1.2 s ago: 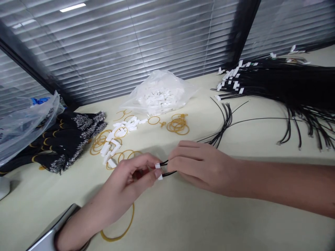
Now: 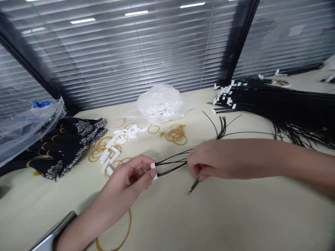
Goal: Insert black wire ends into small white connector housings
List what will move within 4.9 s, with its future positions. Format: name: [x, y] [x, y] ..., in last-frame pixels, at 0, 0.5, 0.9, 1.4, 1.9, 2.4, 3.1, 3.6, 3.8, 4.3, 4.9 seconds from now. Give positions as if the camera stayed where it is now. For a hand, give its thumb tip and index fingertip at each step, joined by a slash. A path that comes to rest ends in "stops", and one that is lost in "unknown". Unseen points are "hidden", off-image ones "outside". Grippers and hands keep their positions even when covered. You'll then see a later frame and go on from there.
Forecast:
white connector housing with black wires: [154, 171] [152, 169] [151, 169] [152, 171] [152, 176] [150, 179] [150, 182] [150, 184] [152, 187] [157, 195] [157, 181]
black wire with metal terminal: [195, 185] [170, 185] [167, 166] [168, 167] [168, 170] [168, 174] [167, 175] [167, 178] [167, 184] [167, 191] [168, 172]
left hand: [158, 170]/[157, 174] [157, 167]/[156, 171] [155, 169]/[154, 171] [155, 170]/[155, 173] [156, 172]/[157, 173] [154, 174]/[157, 175] [154, 176]/[157, 180] [155, 179]/[158, 183] [157, 180]/[161, 184] [161, 188]/[164, 195] [159, 178]/[160, 180]
right hand: [205, 170]/[207, 180] [201, 177]/[194, 191] [176, 164]/[179, 171] [177, 165]/[177, 171] [181, 168]/[178, 174] [183, 173]/[179, 174] [185, 180]/[181, 181] [186, 187]/[180, 184] [184, 197]/[179, 192] [176, 198]/[177, 196] [182, 164]/[180, 173]

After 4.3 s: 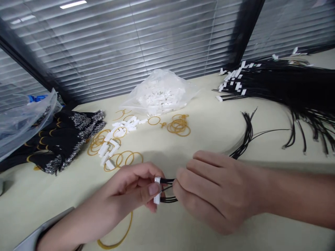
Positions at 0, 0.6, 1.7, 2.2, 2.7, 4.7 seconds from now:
white connector housing with black wires: [158, 190] [157, 175] [160, 177] [158, 169] [158, 169] [146, 162]
black wire with metal terminal: [169, 187] [169, 166] [168, 172] hidden hidden hidden
left hand: [162, 183]/[165, 191] [159, 172]/[161, 174] [162, 179]/[165, 178] [160, 169]/[162, 168] [161, 172]/[163, 174] unknown
right hand: [179, 195]/[179, 191] [185, 157]/[183, 166] [179, 168]/[179, 172] [173, 167]/[169, 160] [174, 167]/[169, 166] [175, 163]/[168, 163]

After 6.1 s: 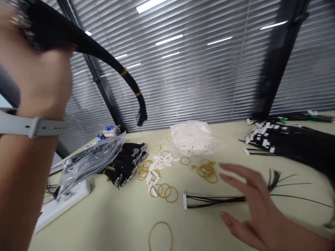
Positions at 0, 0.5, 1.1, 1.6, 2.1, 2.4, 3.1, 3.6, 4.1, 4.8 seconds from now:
thick bundle of black wires: hidden [166, 86] [221, 152] [210, 140] [212, 139] [220, 142] [235, 149] [186, 148] [129, 148] [205, 129]
yellow rubber band: hidden [233, 105] [225, 113] [219, 119] [222, 118] [223, 120] [233, 109] [219, 115] hidden hidden
yellow rubber band: hidden [193, 88] [250, 134] hidden hidden hidden hidden hidden hidden [271, 114]
right hand: [224, 201]/[219, 173] [217, 121]/[218, 129] [238, 115]/[263, 129] [232, 123]/[227, 125] [237, 123]/[232, 128] [237, 123]/[233, 130] [240, 111]/[242, 114] [216, 116]/[215, 111] [207, 146]/[203, 141] [237, 111]/[252, 121]

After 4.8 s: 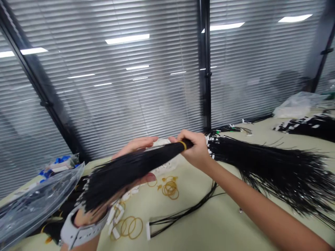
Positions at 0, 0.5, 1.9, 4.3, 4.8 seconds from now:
thick bundle of black wires: [147, 160] [173, 174] [165, 174] hidden [103, 187]
yellow rubber band: [184, 145] [179, 160] [169, 144] hidden hidden
left hand: [151, 165]/[147, 140] [179, 163]/[181, 182] [177, 174]/[169, 183] unknown
right hand: [172, 141]/[181, 147] [171, 144]/[176, 149] [169, 143]/[170, 142] [161, 151]/[158, 147] [166, 163]/[165, 159]

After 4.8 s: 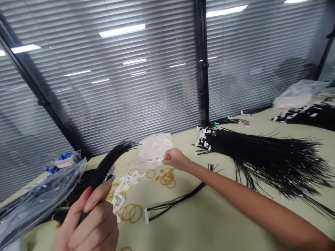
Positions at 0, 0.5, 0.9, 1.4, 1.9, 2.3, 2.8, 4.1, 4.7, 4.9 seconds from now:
white connector housing with black wires: [147, 215] [147, 215] [147, 215] [147, 215] [147, 215] [147, 215] [148, 215] [148, 205] [149, 203] [152, 208]
thick bundle of black wires: [97, 178] [124, 203] [165, 210] [195, 208] [207, 206] [212, 205] [208, 204] stops
black wire with metal terminal: hidden hidden hidden hidden hidden hidden hidden [160, 219] [160, 217] [162, 206]
left hand: [90, 195]/[79, 211] [137, 191]/[127, 199] [169, 237]/[175, 229] outside/[170, 233] outside/[190, 217] [189, 250]/[193, 214] [150, 222]/[152, 213] [152, 206]/[152, 203] [154, 206]/[153, 194] [156, 210]/[158, 204]
right hand: [162, 156]/[162, 153] [159, 187]/[145, 150] [186, 189]/[191, 194] [203, 212]/[199, 218] [203, 209]/[204, 212] [197, 205]/[195, 194] [172, 243]/[171, 249] [168, 217]/[166, 220] [167, 214]/[167, 219] [169, 206]/[167, 209]

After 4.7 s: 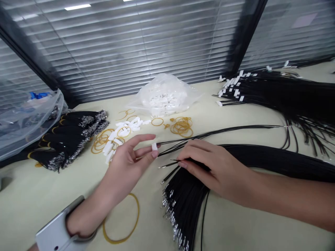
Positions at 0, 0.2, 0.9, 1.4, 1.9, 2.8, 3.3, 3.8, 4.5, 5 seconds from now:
white connector housing with black wires: [154, 147] [158, 153] [162, 160] [162, 161] [161, 157] [155, 156] [159, 158] [160, 159] [163, 163] [164, 165]
black wire with metal terminal: [171, 165] [173, 152] [178, 156] [179, 158] hidden hidden hidden hidden hidden hidden
black wire with metal terminal: hidden hidden hidden hidden [175, 179] [176, 156] [178, 161] [178, 166] [177, 168] [177, 169]
left hand: [161, 151]/[158, 139] [163, 156]/[166, 150] [167, 160]/[166, 148] [165, 160]/[166, 149] [164, 156]/[163, 146] [159, 154]/[162, 160] [163, 156]/[167, 161] [163, 158]/[165, 155] [168, 162]/[171, 157] [170, 164]/[171, 162]
right hand: [183, 161]/[181, 167] [184, 152]/[180, 156] [187, 156]/[190, 163] [191, 161]/[194, 166] [186, 176]/[187, 180] [187, 158]/[186, 163] [188, 160]/[189, 167] [189, 167]/[190, 174] stops

